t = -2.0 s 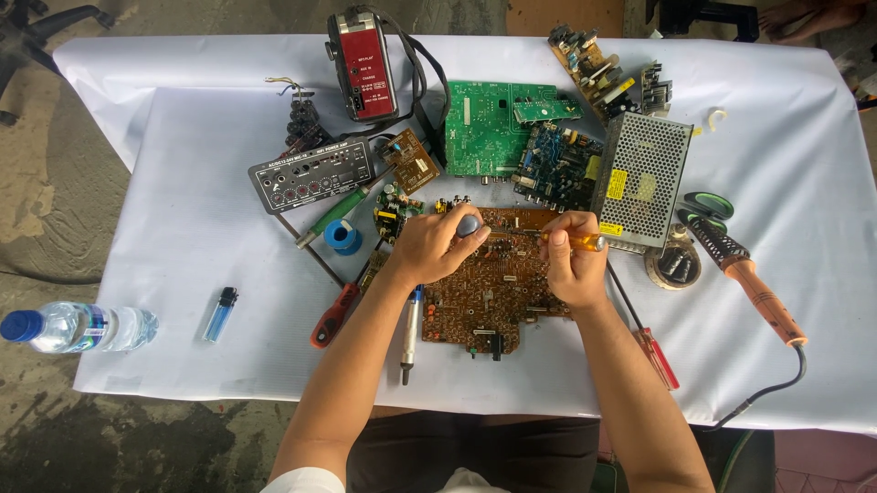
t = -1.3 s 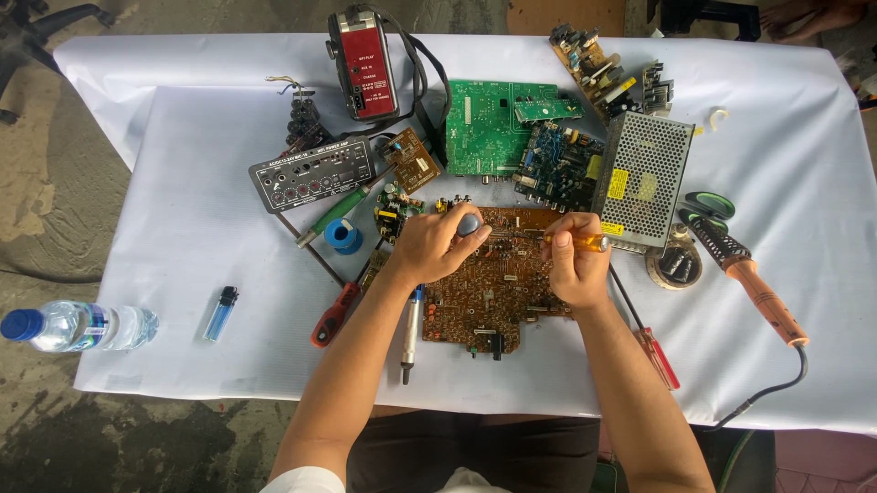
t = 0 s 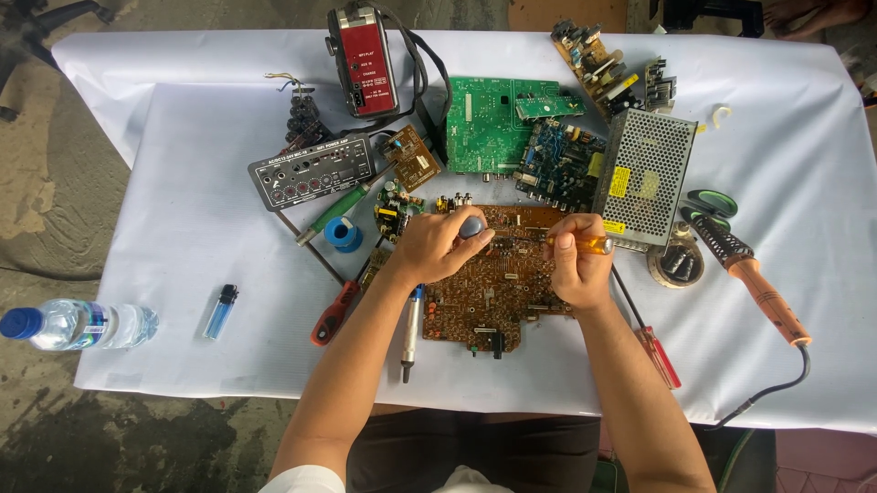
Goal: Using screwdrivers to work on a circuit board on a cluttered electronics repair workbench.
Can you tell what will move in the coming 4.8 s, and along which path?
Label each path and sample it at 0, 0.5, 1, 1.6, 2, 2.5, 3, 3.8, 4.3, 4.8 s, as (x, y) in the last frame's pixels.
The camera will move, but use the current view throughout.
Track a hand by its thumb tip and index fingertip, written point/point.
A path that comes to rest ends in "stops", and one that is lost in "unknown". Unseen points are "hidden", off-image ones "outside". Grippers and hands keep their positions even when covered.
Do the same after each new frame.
blue-gray-handled screwdriver: (470, 227) (473, 230) (474, 231) (473, 232) (473, 235) (474, 232) (476, 235) (506, 246) stops
amber-handled screwdriver: (586, 245) (588, 244) (587, 246) (586, 246) (587, 246) (588, 249) (601, 247) (619, 239) stops
left hand: (490, 239)/(484, 230) (493, 241)/(486, 233) (493, 242)/(488, 233) (493, 244)/(486, 235) (493, 244)/(486, 238) (493, 244)/(488, 235) (497, 246)/(491, 237) (524, 259)/(522, 241) stops
right hand: (569, 233)/(561, 235) (570, 233)/(561, 235) (567, 234)/(560, 235) (569, 235)/(560, 236) (569, 236)/(560, 238) (570, 238)/(561, 239) (590, 235)/(573, 236) (605, 224)/(592, 230) stops

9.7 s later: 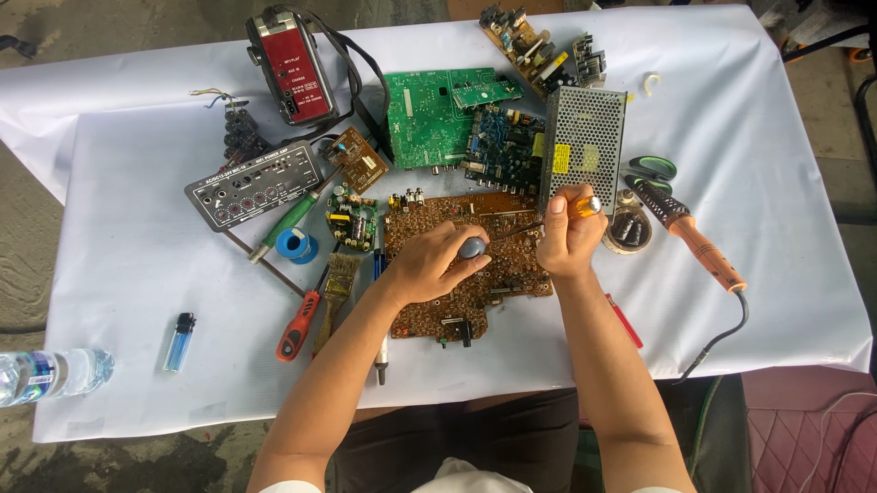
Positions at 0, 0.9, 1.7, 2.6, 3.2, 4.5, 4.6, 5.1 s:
blue-gray-handled screwdriver: (471, 248) (463, 243) (455, 243) (453, 241) (449, 239) (435, 234) (430, 231) (437, 233)
amber-handled screwdriver: (578, 208) (566, 219) (571, 212) (559, 216) (557, 216) (562, 216) (563, 216) (547, 220)
left hand: (484, 263)/(488, 243) (478, 258)/(476, 241) (473, 254)/(465, 247) (472, 251)/(464, 243) (467, 248)/(459, 243) (455, 242)/(445, 241) (451, 239)/(441, 239) (457, 243)/(447, 240)
right hand: (563, 197)/(550, 208) (549, 206)/(537, 218) (557, 203)/(539, 215) (544, 210)/(529, 224) (541, 209)/(526, 222) (546, 208)/(526, 216) (548, 210)/(528, 217) (530, 213)/(516, 222)

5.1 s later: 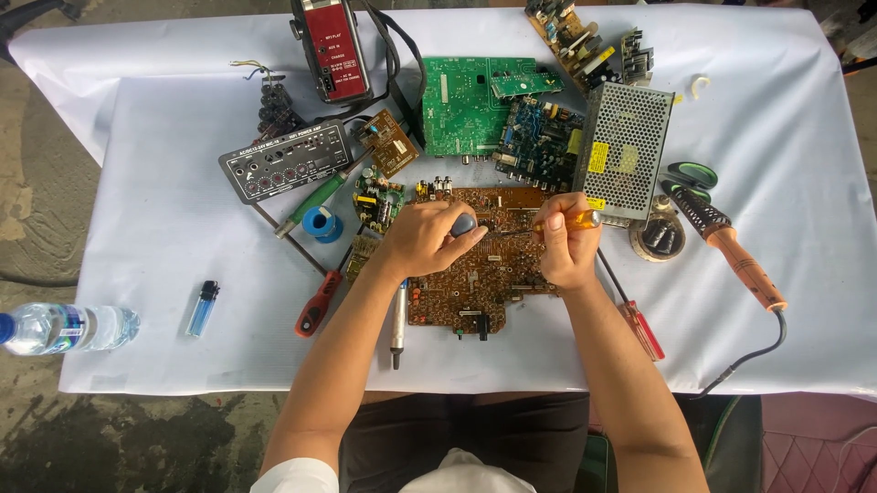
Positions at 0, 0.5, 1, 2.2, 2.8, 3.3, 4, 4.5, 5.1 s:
blue-gray-handled screwdriver: (463, 225) (461, 224) (464, 225) (470, 227) (470, 229) (470, 229) (472, 231) (474, 233) (485, 238)
amber-handled screwdriver: (578, 220) (575, 220) (577, 219) (586, 216) (586, 217) (587, 217) (591, 216) (592, 215) (605, 214)
left hand: (483, 236)/(472, 233) (482, 234)/(471, 228) (484, 235)/(473, 230) (488, 239)/(480, 232) (488, 238)/(480, 232) (489, 239)/(481, 230) (492, 243)/(484, 236) (491, 244)/(483, 239) (501, 252)/(500, 237)
right hand: (561, 212)/(545, 219) (559, 211)/(543, 219) (563, 211)/(547, 219) (573, 209)/(555, 219) (571, 207)/(555, 218) (573, 208)/(556, 219) (577, 207)/(558, 217) (579, 206)/(558, 216) (589, 200)/(571, 211)

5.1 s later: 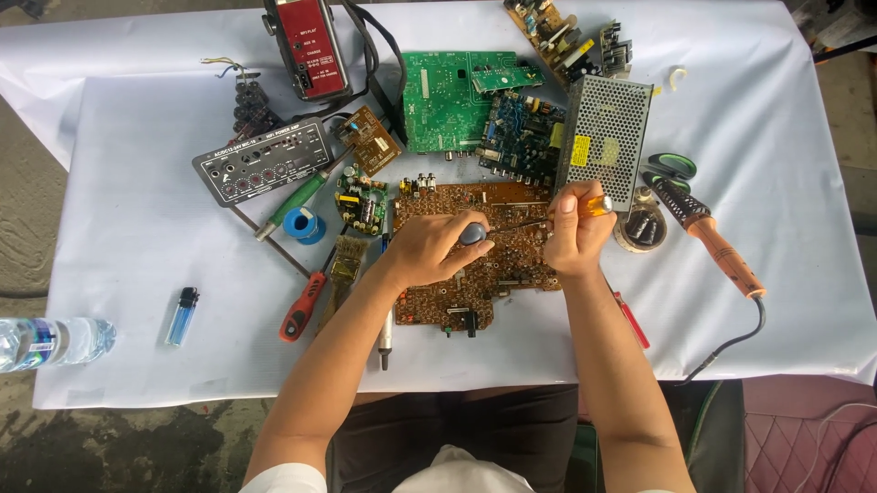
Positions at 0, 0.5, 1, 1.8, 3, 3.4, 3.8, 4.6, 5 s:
right hand: (574, 194)/(556, 205) (575, 192)/(558, 203) (573, 194)/(557, 205) (592, 191)/(563, 199) (570, 193)/(549, 206) stops

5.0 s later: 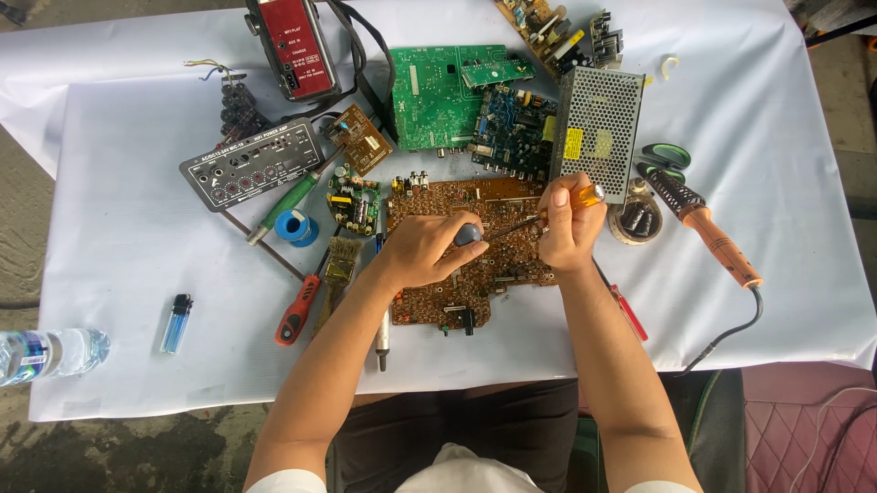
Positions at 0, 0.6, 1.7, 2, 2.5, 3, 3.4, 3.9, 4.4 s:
blue-gray-handled screwdriver: (467, 236) (455, 229) (438, 233) stops
amber-handled screwdriver: (582, 197) (585, 199) (561, 204) (558, 205) (557, 205) (556, 207) stops
left hand: (485, 248)/(480, 234) (472, 239)/(466, 233) (457, 250)/(449, 242) (459, 247)/(449, 243) (458, 246)/(446, 243) stops
right hand: (566, 188)/(544, 204) (571, 190)/(546, 203) (547, 198)/(530, 211) (544, 198)/(528, 210) (542, 200)/(526, 212) (542, 202)/(525, 212) (538, 208)/(523, 218) stops

